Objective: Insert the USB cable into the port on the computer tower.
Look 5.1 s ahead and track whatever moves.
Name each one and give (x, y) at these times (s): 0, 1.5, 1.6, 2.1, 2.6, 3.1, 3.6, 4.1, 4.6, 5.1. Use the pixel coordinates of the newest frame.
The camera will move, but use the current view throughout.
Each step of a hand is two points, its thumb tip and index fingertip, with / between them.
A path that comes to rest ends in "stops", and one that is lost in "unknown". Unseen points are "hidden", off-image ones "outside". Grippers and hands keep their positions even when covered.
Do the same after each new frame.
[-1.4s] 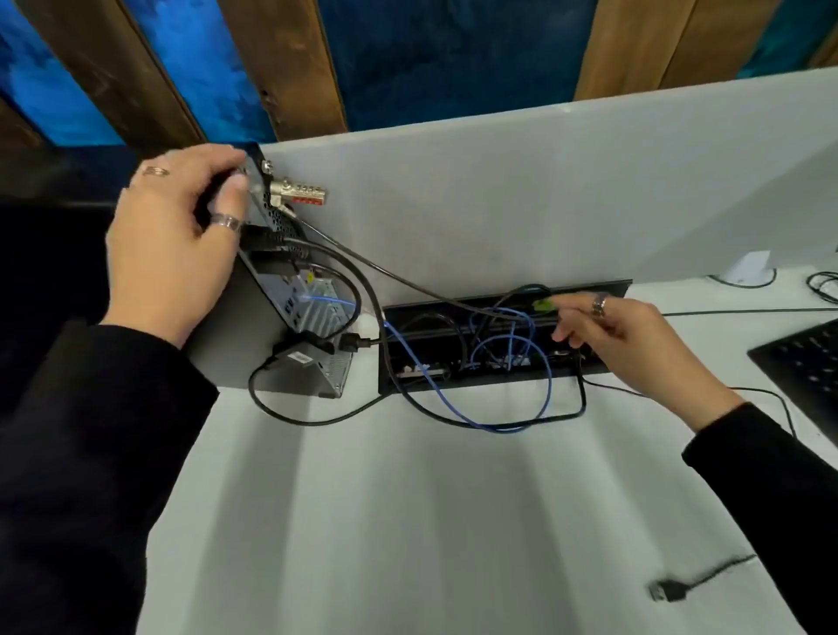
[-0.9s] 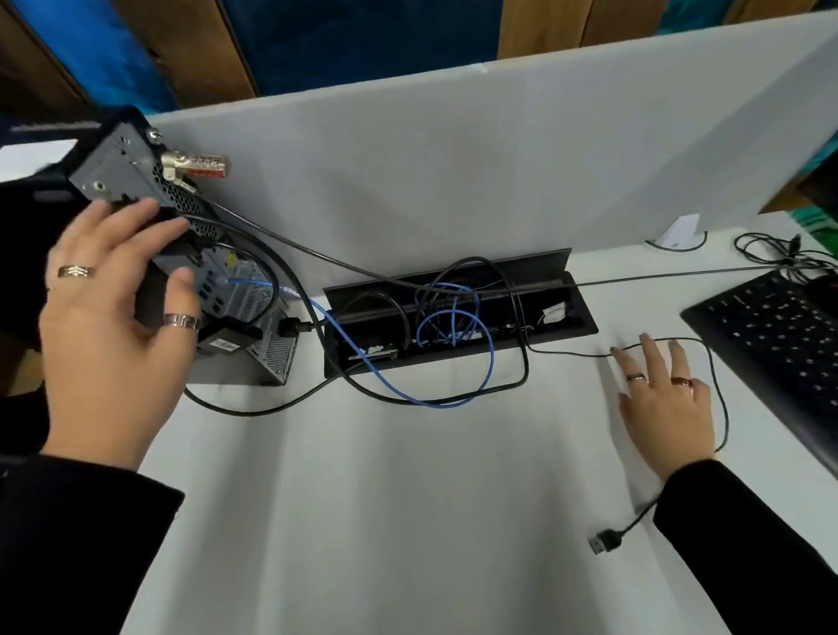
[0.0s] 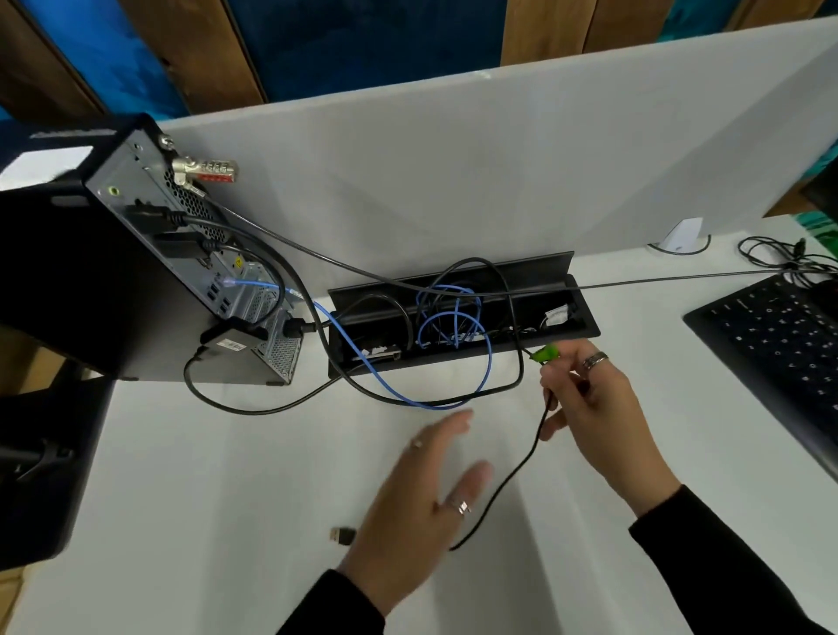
thin black USB cable: (530, 452) (454, 495) (440, 511) (526, 494) (541, 476) (346, 349) (331, 292) (293, 321) (273, 331) (251, 313)
left hand: (494, 462)/(483, 412) (282, 390)/(287, 364) (305, 398)/(310, 360) (388, 431)/(387, 390) (391, 425)/(377, 380) (349, 372)/(329, 341) (319, 316)/(297, 303) (301, 341)/(289, 317) (236, 324)/(236, 320) (18, 72)/(41, 81)
right hand: (546, 368)/(537, 364) (544, 452)/(539, 440) (542, 467)/(544, 439) (382, 485)/(365, 475) (401, 457)/(386, 455) (383, 388)/(366, 385) (305, 338)/(299, 323) (297, 346)/(285, 354) (288, 343)/(278, 348) (269, 317)/(276, 321)

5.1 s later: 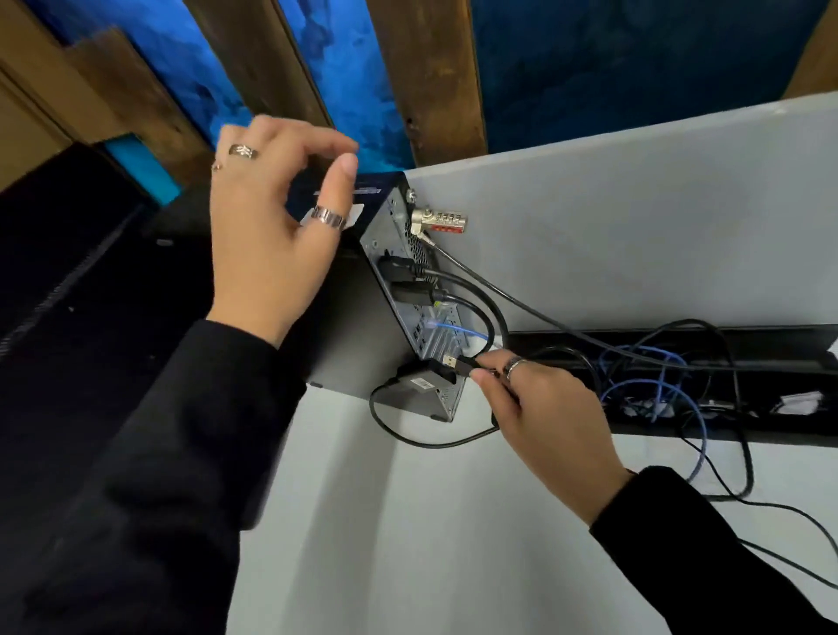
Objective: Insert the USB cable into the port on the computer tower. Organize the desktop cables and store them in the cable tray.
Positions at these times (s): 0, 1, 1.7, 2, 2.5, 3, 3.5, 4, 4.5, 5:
thin black USB cable: (466, 367) (437, 350) (435, 351) (430, 347) (476, 395) (476, 395) (517, 422) (495, 398) (493, 387) (487, 386)
blue ethernet cable: (691, 403) (691, 403) (691, 403) (691, 403) (691, 403) (609, 487) (603, 488) (611, 447) (614, 433) (608, 426)
thick black video cable: (503, 327) (503, 327) (503, 327) (503, 327) (503, 327) (534, 446) (543, 443) (545, 399) (551, 385) (507, 350)
black cable with adapter: (423, 377) (423, 377) (423, 377) (423, 377) (423, 377) (417, 376) (420, 379) (492, 360) (515, 352) (518, 362)
left hand: (342, 151)/(349, 155) (382, 152)/(393, 161) (384, 152)/(390, 159) (387, 150)/(391, 158) (348, 220)/(353, 189) (431, 450)/(403, 431) (393, 444)/(408, 432) (491, 466)/(508, 449) (527, 420)/(535, 399) (530, 376)/(532, 365)
right hand: (475, 369)/(476, 372) (448, 379)/(469, 380) (442, 378)/(456, 378) (435, 366)/(450, 368) (524, 426)/(540, 381) (651, 496)/(633, 478) (644, 495)/(619, 466) (643, 466)/(629, 440) (647, 436)/(631, 427) (633, 425)/(626, 414)

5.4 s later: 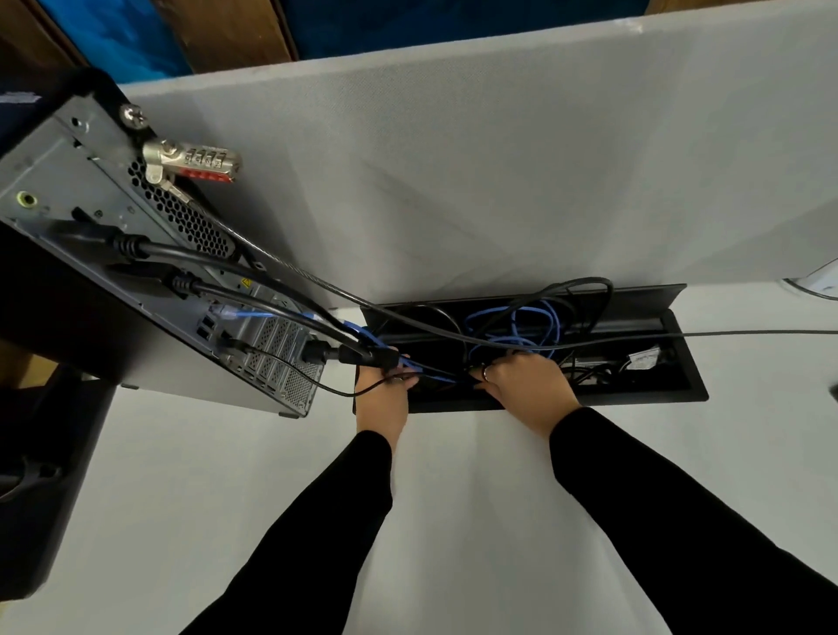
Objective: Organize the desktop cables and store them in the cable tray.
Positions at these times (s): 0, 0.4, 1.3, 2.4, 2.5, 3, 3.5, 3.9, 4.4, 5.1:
blue ethernet cable: (504, 340) (501, 343) (498, 357) (477, 365) (475, 365) (475, 362) (371, 369) stops
thick black video cable: (354, 338) (346, 339) (322, 340) (327, 337) (327, 337) (327, 337) (327, 337) (327, 337) (334, 335) (334, 335)
black cable with adapter: (371, 356) (346, 358) (338, 369) (339, 370) (339, 370) (339, 370) (339, 370) (349, 372) (351, 372) (361, 375)
left hand: (400, 374)/(404, 354) (451, 419)/(433, 384) (472, 386)/(439, 395) (504, 408)/(484, 402) (504, 407)/(485, 404) (499, 414)/(486, 387) (425, 433)/(444, 407) (402, 431)/(407, 405) (401, 430)/(395, 396) (401, 430)/(392, 398)
right hand: (475, 379)/(467, 365) (473, 376)/(468, 380) (527, 359)/(543, 321) (496, 385)/(491, 389) (502, 389)/(494, 392) (487, 378)/(498, 391) (446, 349)/(444, 349) (433, 350)/(444, 359) (432, 365)/(446, 381) (425, 384)/(424, 392)

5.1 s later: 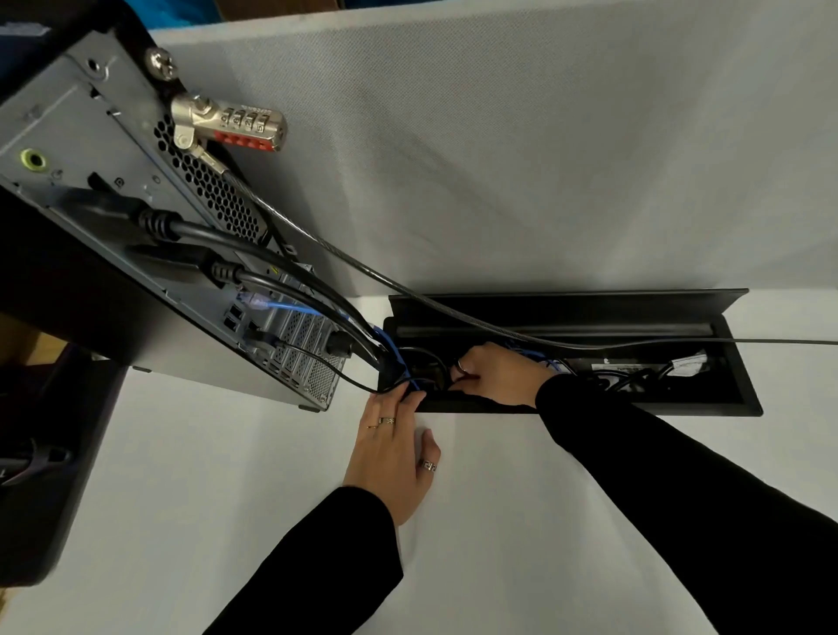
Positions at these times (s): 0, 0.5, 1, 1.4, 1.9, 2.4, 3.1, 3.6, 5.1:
blue ethernet cable: (401, 360) (391, 356) (387, 356) (386, 356) (387, 355) (527, 381) (522, 365) (512, 364) (525, 367)
left hand: (427, 429)/(417, 394) (425, 427)/(405, 383) (422, 424)/(404, 383) (419, 422)/(401, 383) (420, 424)/(405, 391) (517, 402)/(514, 358) (525, 381)/(498, 393) (507, 379)/(499, 386) (520, 374)/(503, 346)
right hand: (452, 382)/(450, 389) (417, 381)/(426, 391) (417, 382)/(428, 391) (434, 381)/(437, 388) (460, 374)/(461, 382) (543, 387)/(530, 365) (539, 390)/(540, 400) (550, 374)/(543, 358) (556, 362)/(551, 358)

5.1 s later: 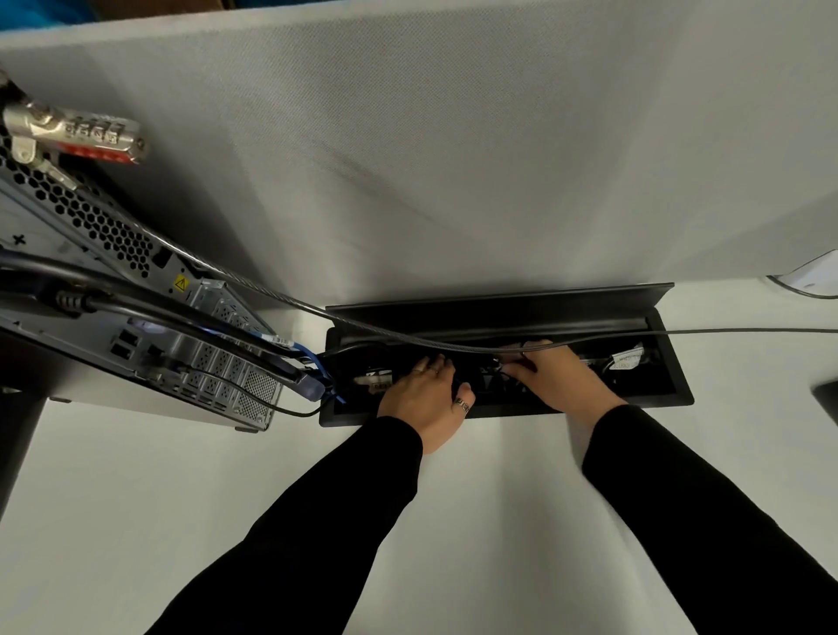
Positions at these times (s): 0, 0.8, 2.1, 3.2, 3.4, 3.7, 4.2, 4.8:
blue ethernet cable: (471, 371) (478, 371) (461, 370) (482, 367) (475, 369) (451, 368) (464, 372) (443, 371)
left hand: (467, 378)/(452, 350) (483, 389)/(469, 393) (487, 391)/(477, 395) (467, 382)/(464, 368) (470, 390)/(463, 389) (482, 388)/(456, 414) (482, 385)/(457, 406) (480, 384)/(451, 413)
right hand: (503, 364)/(499, 359) (523, 388)/(525, 384) (530, 396)/(530, 390) (508, 363)/(497, 357) (483, 389)/(481, 386) (492, 391)/(491, 396) (489, 394)/(478, 389) (487, 393)/(482, 394)

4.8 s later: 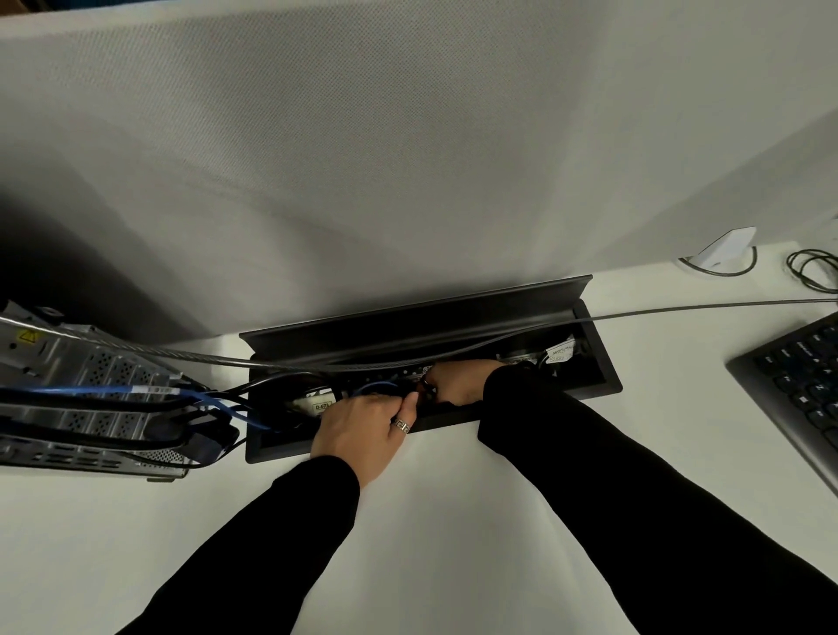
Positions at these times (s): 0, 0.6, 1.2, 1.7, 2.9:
blue ethernet cable: (380, 385) (380, 390) (380, 390) (376, 392) (182, 356)
black cable with adapter: (202, 448) (202, 448) (202, 448) (202, 448) (181, 428)
left hand: (413, 396)/(390, 428) (407, 405)/(402, 402) (414, 394)/(401, 403) (415, 398)/(402, 404) (315, 485)/(317, 446)
right hand: (429, 402)/(425, 402) (502, 387)/(502, 362) (487, 386)/(491, 382) (466, 372)/(468, 370) (386, 389)/(381, 388)

